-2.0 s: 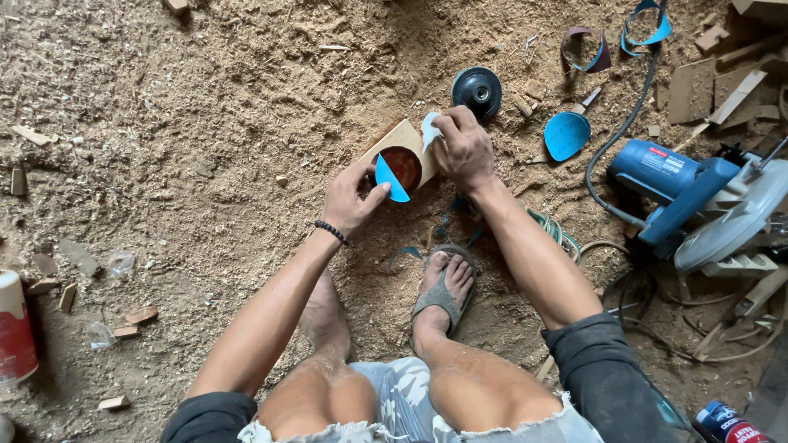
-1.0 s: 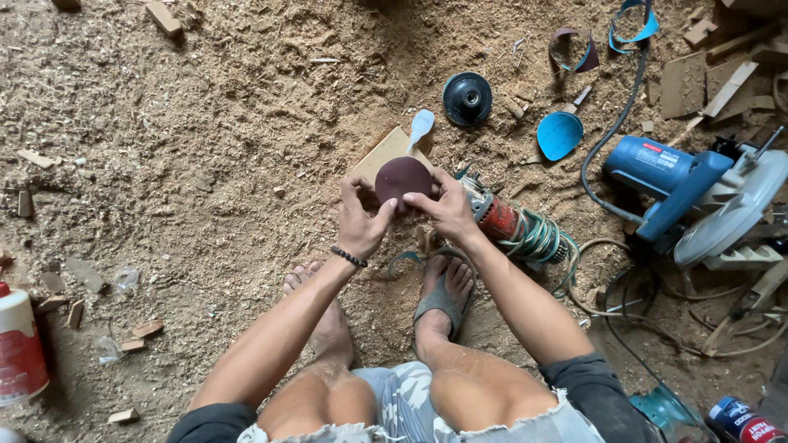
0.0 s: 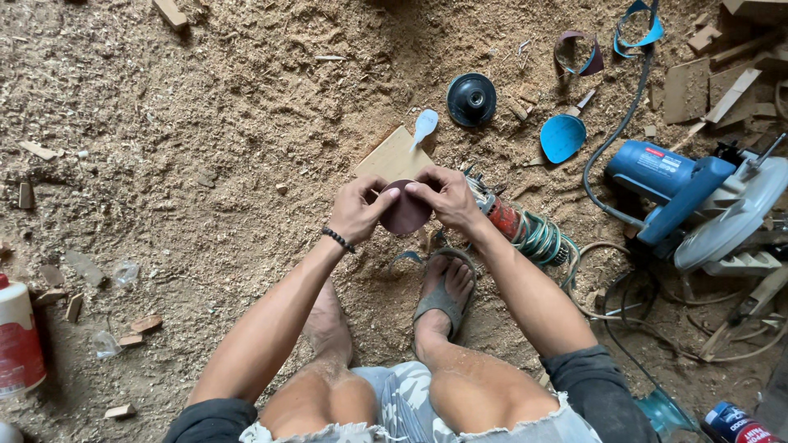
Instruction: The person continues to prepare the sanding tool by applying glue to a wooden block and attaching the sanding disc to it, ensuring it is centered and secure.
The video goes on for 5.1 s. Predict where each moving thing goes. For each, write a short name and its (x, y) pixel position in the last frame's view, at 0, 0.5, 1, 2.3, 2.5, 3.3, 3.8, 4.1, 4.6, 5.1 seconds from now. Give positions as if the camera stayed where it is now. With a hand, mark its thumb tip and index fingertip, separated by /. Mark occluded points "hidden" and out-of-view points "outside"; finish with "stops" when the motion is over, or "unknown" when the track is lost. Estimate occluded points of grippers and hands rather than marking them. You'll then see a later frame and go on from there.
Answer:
left hand: (395, 191)/(392, 192) (404, 202)/(397, 193) (398, 197)/(395, 192) (389, 192)/(383, 162) (390, 190)/(383, 162) (392, 193)/(386, 164) (402, 194)/(400, 149) (400, 192)/(407, 146) stops
right hand: (407, 186)/(411, 188) (398, 179)/(404, 187) (403, 174)/(402, 183) (396, 182)/(402, 164) (397, 181)/(401, 168) (392, 183)/(401, 169) (391, 181)/(401, 164) (396, 184)/(404, 162) (403, 185)/(401, 154) (411, 187)/(407, 156)

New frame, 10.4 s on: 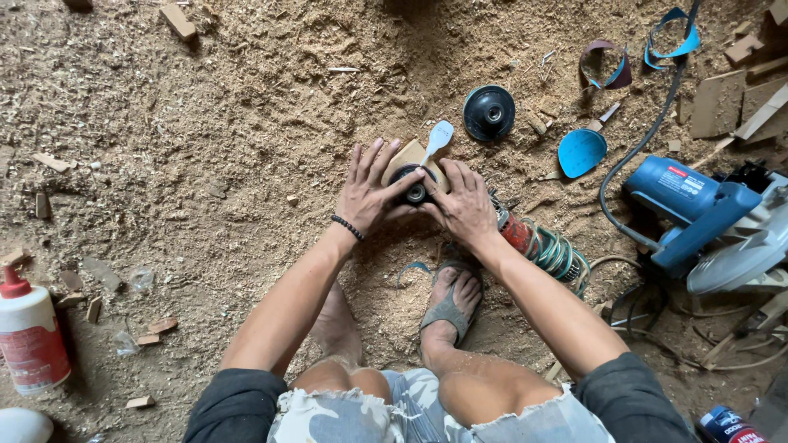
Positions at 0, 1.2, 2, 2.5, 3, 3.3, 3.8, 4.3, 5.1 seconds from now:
left hand: (421, 208)/(425, 174) (415, 210)/(411, 167) (416, 209)/(413, 168) (416, 208)/(413, 168) (415, 208)/(407, 167) (416, 209)/(409, 168) (415, 209)/(408, 167) (400, 206)/(392, 169) (409, 211)/(407, 169)

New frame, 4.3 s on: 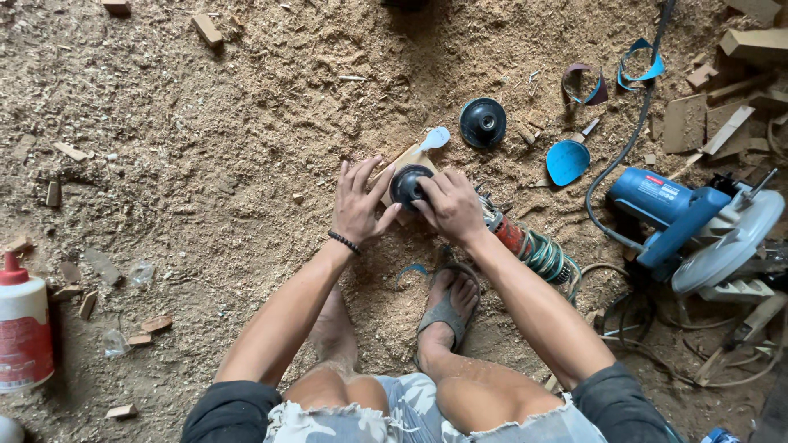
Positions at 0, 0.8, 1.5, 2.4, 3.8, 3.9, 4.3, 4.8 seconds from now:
maroon sanding disc with blue back: hidden hidden hidden (429, 203) (416, 190) (415, 190) hidden hidden
black round backing pad: (412, 187) (410, 188) (409, 190) hidden (416, 206) stops
left hand: (400, 203)/(394, 168) (409, 210)/(407, 169) (394, 185)/(380, 148) (415, 202)/(410, 175) (408, 205)/(404, 189) (406, 202)/(402, 186) (406, 200)/(404, 186) (398, 193)/(393, 183)
right hand: (412, 200)/(418, 178) (416, 204)/(409, 168) (413, 195)/(416, 174) (441, 197)/(429, 198) (429, 201)/(429, 185) (430, 202)/(429, 191) (431, 202)/(429, 193) (430, 197)/(439, 179)

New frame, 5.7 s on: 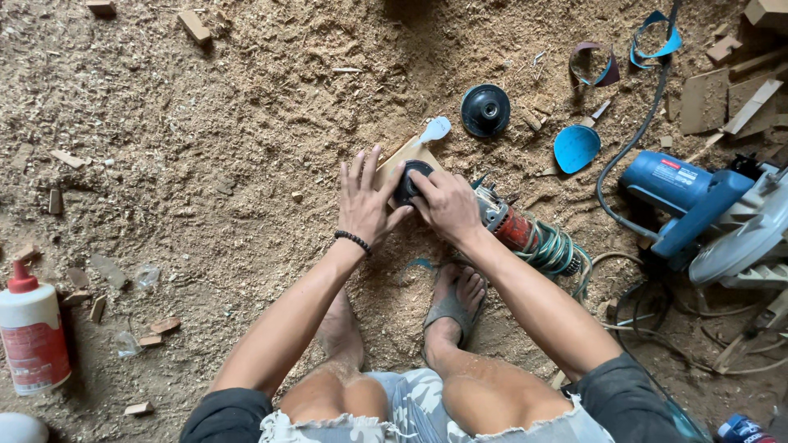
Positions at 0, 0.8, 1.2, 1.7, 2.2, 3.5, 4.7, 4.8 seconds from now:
maroon sanding disc with blue back: hidden hidden hidden hidden hidden (447, 205) (436, 178) (436, 178)
black round backing pad: (414, 183) (414, 180) (414, 184) (413, 183) (415, 183) hidden (444, 182) (444, 182)
left hand: (410, 207)/(404, 163) (412, 206)/(407, 162) (407, 208)/(396, 160) (410, 209)/(407, 163) (410, 208)/(407, 163) (420, 191)/(421, 173) stops
right hand: (413, 200)/(412, 174) (409, 197)/(409, 170) (404, 195)/(430, 182) (409, 200)/(410, 173) (409, 199)/(410, 173) (457, 210)/(441, 186) (450, 198)/(461, 170) (452, 197)/(462, 170)

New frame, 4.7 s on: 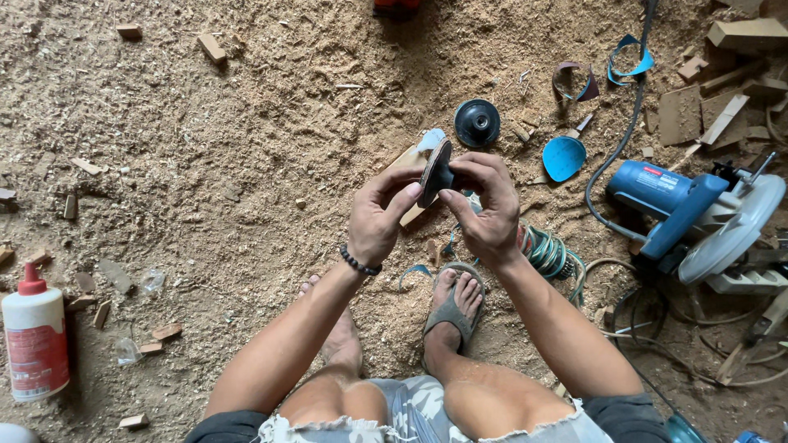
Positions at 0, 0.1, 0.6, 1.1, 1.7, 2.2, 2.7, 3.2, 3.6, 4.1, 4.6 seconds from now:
black round backing pad: (438, 175) (438, 175) (437, 175) (435, 188) hidden hidden hidden (432, 170) (420, 199) (413, 187) (416, 185)
left hand: (418, 186)/(425, 168) (417, 185)/(423, 167) (410, 182)/(421, 165) (410, 183)/(409, 165) (382, 169)/(436, 167) (393, 182)/(419, 158) (392, 171)/(418, 151) (402, 173)/(412, 149) (396, 195)/(394, 182) (401, 209)/(397, 173) (418, 209)/(412, 163)
right hand: (444, 188)/(453, 162) (446, 188)/(455, 162) (445, 189)/(457, 163) (455, 181)/(449, 174) (440, 200)/(441, 191) (436, 222)/(454, 177) (458, 190)/(467, 163) (430, 214)/(452, 185) (420, 207)/(428, 189) (411, 201)/(416, 179) (406, 196)/(409, 171)

